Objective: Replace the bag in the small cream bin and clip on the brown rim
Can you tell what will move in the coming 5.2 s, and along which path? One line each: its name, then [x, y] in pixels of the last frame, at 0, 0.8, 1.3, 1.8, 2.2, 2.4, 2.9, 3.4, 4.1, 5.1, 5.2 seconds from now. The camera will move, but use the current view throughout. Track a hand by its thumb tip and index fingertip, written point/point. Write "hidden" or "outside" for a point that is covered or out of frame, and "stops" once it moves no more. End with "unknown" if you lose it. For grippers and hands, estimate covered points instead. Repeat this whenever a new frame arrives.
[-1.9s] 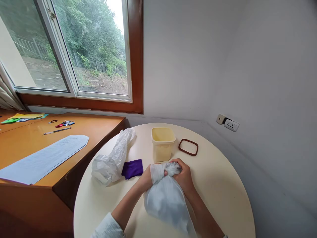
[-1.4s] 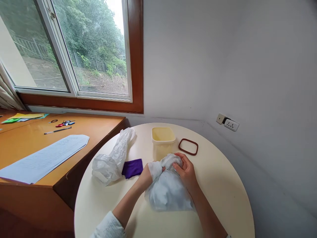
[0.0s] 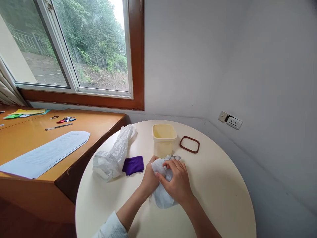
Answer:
small filled white plastic bag: [164, 184] [165, 184] [167, 183] [168, 184] [168, 183] [168, 184] [169, 181] [168, 179] [169, 180] [169, 184] [171, 185]
left hand: [165, 169]/[164, 167] [162, 171]/[166, 172] [169, 169]/[171, 169] [168, 167]/[169, 169] [162, 161]/[167, 161] [159, 158]/[168, 156] [167, 163]/[169, 157] [167, 164]/[167, 158] [168, 165]/[169, 158] [167, 164]/[167, 168] [168, 165]/[167, 169]
right hand: [159, 173]/[163, 168] [170, 168]/[168, 169] [174, 165]/[172, 166] [172, 164]/[171, 167] [174, 164]/[172, 163] [173, 165]/[171, 166] [177, 165]/[172, 164] [171, 164]/[170, 158] [175, 165]/[172, 156] [178, 166]/[173, 164] [179, 165]/[174, 164]

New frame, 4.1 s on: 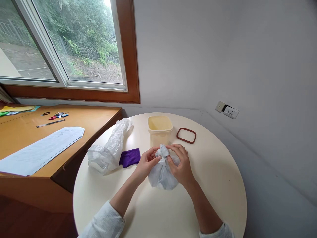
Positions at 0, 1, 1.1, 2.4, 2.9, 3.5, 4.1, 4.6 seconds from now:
small filled white plastic bag: [163, 171] [164, 174] [165, 175] [182, 152] [189, 115] [181, 120] stops
left hand: [162, 157]/[163, 149] [162, 156]/[162, 159] [162, 156]/[162, 160] [152, 148]/[156, 151] [153, 147]/[155, 153] stops
right hand: [170, 156]/[166, 147] [173, 156]/[168, 155] [174, 156]/[169, 155] [189, 141]/[188, 141] [195, 109]/[196, 112] [183, 115]/[183, 114] [185, 127]/[184, 126] [183, 141]/[182, 140]

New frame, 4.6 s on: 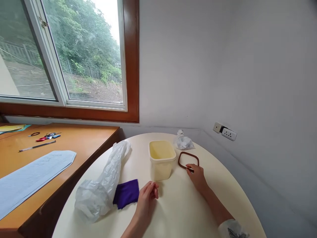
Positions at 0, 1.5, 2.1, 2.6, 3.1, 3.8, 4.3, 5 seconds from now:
brown plastic rim: [189, 162] [193, 178] [193, 178] [196, 180] stops
purple cloth: [126, 193] [127, 193] [139, 193] [170, 210] [173, 205] [184, 188] [183, 175] [181, 179]
left hand: [156, 181]/[158, 188] [131, 192]/[135, 175] [137, 189]/[140, 185] [167, 196]/[167, 193] [168, 194]/[164, 187] [153, 180]/[150, 180] [157, 179]/[149, 164] [164, 186]/[151, 166]
right hand: [188, 169]/[186, 167] [191, 189]/[187, 185] [195, 189]/[189, 182] [174, 195]/[171, 182] [174, 199]/[169, 192] [187, 184]/[185, 181] [182, 172]/[183, 170] [180, 176]/[179, 171]

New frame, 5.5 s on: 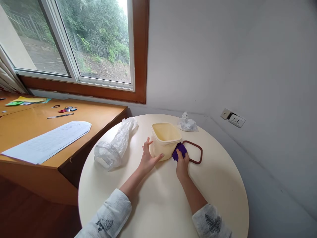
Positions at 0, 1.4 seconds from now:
left hand: [164, 154]/[155, 143] [162, 156]/[150, 134]

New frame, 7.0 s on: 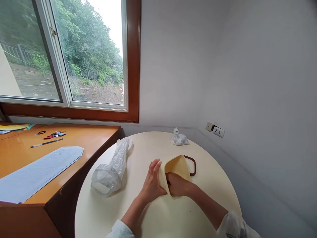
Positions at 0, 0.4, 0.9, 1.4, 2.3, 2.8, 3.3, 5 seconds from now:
purple cloth: hidden [173, 188] [168, 176] [168, 172] [175, 185] [167, 176] [169, 175] [160, 177]
small cream bin: [174, 174] [173, 174] [174, 173] [174, 173] [175, 174] [174, 174] [174, 171] [164, 165]
left hand: [165, 188]/[161, 163] [166, 187]/[160, 162] [166, 188]/[161, 162] [166, 187]/[161, 161] [166, 187]/[161, 160] [167, 188]/[161, 161] [166, 186]/[159, 160] [162, 175]/[151, 159]

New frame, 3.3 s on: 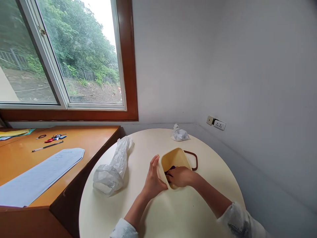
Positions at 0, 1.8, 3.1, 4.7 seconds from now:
purple cloth: [170, 172] [160, 174] [168, 173] [171, 173]
small cream bin: [174, 167] [164, 161] [174, 172] hidden
left hand: [168, 183]/[159, 157] [163, 172]/[150, 157] [167, 181]/[166, 162] unknown
right hand: [167, 177]/[169, 182] [161, 176]/[160, 181] [168, 178]/[165, 175] [177, 178]/[169, 173]

